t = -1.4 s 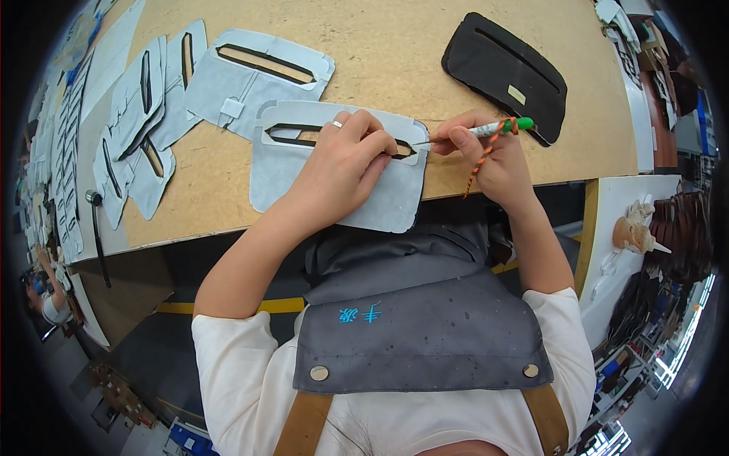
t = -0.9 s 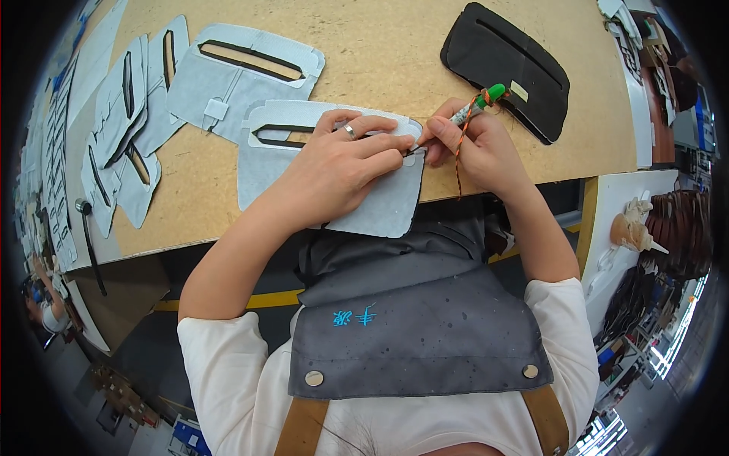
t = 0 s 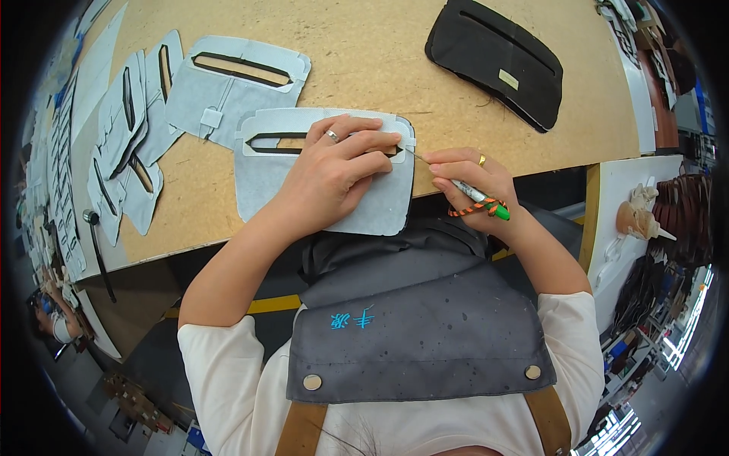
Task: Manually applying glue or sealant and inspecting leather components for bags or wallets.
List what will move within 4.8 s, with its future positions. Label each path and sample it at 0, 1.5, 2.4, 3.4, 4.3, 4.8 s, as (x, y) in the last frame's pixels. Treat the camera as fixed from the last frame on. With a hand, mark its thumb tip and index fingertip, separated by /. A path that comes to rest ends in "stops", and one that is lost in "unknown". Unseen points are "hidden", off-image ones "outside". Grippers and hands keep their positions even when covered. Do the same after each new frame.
awl with green-tipped handle and orange cord: (467, 190) (467, 172) (467, 135) (476, 216) (473, 172) (448, 202)
slotted black leather panel with grey backing: (325, 171) (328, 171) (339, 121) stops
left hand: (365, 170)/(387, 164) (353, 144)/(354, 112) (361, 191)/(370, 176) (378, 177)/(395, 166) (376, 186)/(403, 169) (377, 174)/(404, 141)
right hand: (435, 181)/(436, 175) (435, 158)/(434, 153) (439, 135)/(432, 147) (434, 207)/(442, 202) (438, 169)/(438, 161) (420, 199)/(421, 175)

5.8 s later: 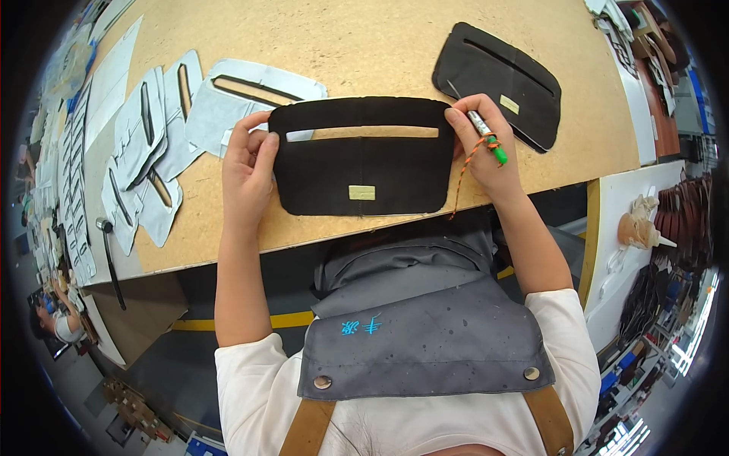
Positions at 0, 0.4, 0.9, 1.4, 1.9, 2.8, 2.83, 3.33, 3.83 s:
awl with green-tipped handle and orange cord: (480, 124) (483, 122) (510, 121) (590, 122) (462, 143) (451, 233) (457, 235) (467, 198) (468, 195)
slotted black leather panel with grey backing: (362, 157) (370, 155) (384, 134) (507, 90) stops
slotted black leather panel with grey backing: (244, 105) (244, 105) (244, 105) (265, 131) (332, 185) (335, 189) stops
left hand: (273, 138)/(271, 116) (282, 135)/(275, 109) (261, 129)/(261, 106) (262, 121)/(259, 114) (356, 182)/(367, 173) (372, 191)/(392, 183) (372, 191)/(393, 183) (371, 192)/(393, 180) (367, 198)/(397, 182)
right hand: (448, 113)/(452, 118) (455, 109)/(458, 116) (490, 103)/(495, 98) (578, 104)/(576, 89) (434, 150)/(426, 157) (432, 223)/(434, 217) (433, 222)/(435, 217) (438, 198)/(440, 193) (439, 197)/(441, 190)

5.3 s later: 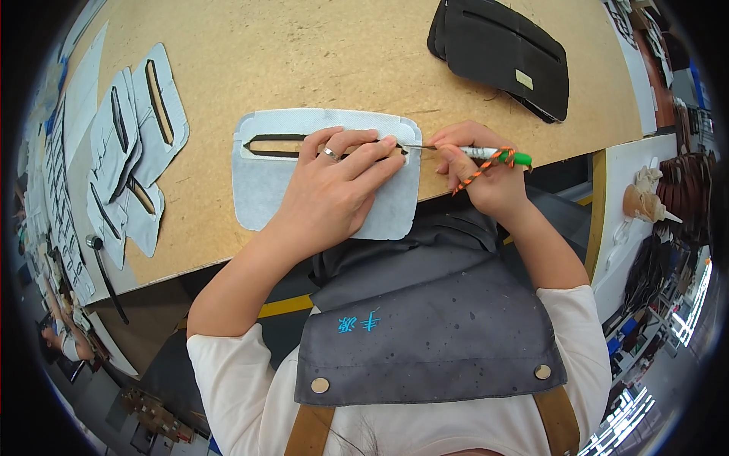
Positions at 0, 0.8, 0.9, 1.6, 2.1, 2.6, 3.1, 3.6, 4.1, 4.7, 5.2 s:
awl with green-tipped handle and orange cord: (474, 153) (501, 143) (489, 137) (496, 131) (477, 127) (475, 194) (490, 196) (475, 192) (517, 157) (485, 204) (464, 94)
slotted black leather panel with grey backing: (326, 173) (350, 183) (343, 188) (351, 112) (347, 117) (348, 117) (347, 118) (347, 117) (347, 118) (376, 124) (334, 137)
left hand: (359, 185)/(399, 159) (329, 137)/(317, 116) (318, 142)/(300, 132) (335, 194)/(340, 194) (387, 176)/(401, 165) (382, 177)/(403, 167) (384, 176)/(407, 163) (381, 179)/(412, 161) (381, 180)/(416, 155) (310, 163)/(324, 128) (233, 126)/(231, 102)
right hand: (441, 154)/(442, 152) (471, 135)/(471, 134) (466, 133)/(460, 127) (463, 125)/(454, 113) (446, 132)/(438, 141) (443, 189)/(447, 181) (453, 189)/(457, 177) (443, 181)/(445, 175) (486, 142)/(475, 145) (443, 198)/(453, 188) (426, 79)/(430, 88)

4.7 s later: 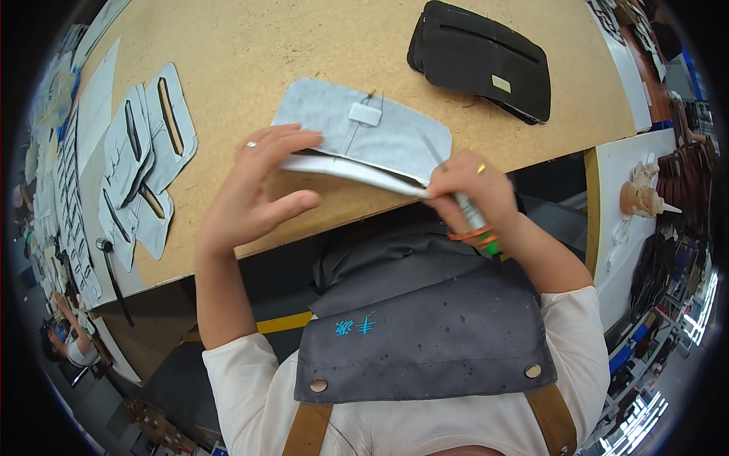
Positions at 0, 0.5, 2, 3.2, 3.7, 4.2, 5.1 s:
awl with green-tipped handle and orange cord: (466, 205) (442, 103) (424, 96) (435, 101) (491, 116) (441, 171) (497, 144)
slotted black leather panel with grey backing: (360, 137) (326, 152) (324, 145) (330, 147) (305, 175) (320, 166) (319, 165)
left hand: (302, 174)/(313, 142) (234, 143)/(233, 121) (237, 147)/(230, 129) (240, 148)/(227, 140) (370, 164)/(374, 140) (369, 170)/(385, 146) (376, 180)/(394, 146)
right hand: (426, 202)/(434, 192) (406, 92)/(410, 100) (406, 99)/(405, 84) (412, 98)/(415, 90) (463, 99)/(454, 83) (412, 165)/(410, 151) (473, 128)/(454, 121)

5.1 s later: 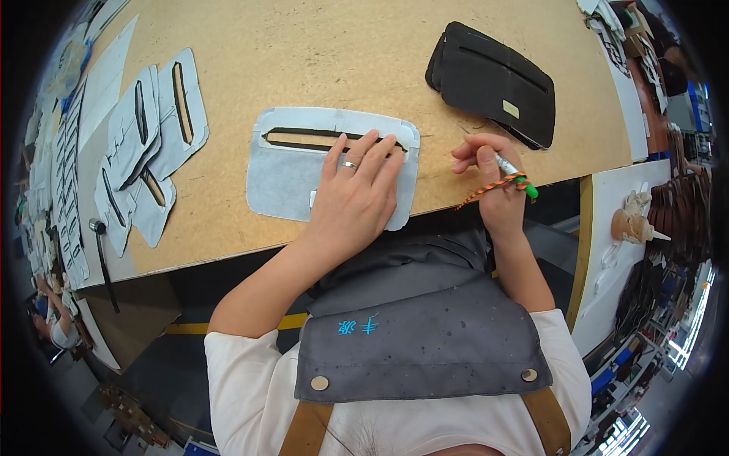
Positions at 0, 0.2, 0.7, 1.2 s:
awl with green-tipped handle and orange cord: (506, 166) (455, 183) (472, 165) (475, 150)
slotted black leather panel with grey backing: (331, 168) (332, 167) (334, 171) (346, 163)
left hand: (386, 189)/(407, 158) (386, 185)/(403, 151) (384, 218)/(403, 191) (247, 170)/(250, 134)
right hand: (485, 149)/(468, 140) (431, 173)/(427, 149) (448, 151)/(440, 137) (446, 130)/(435, 128)

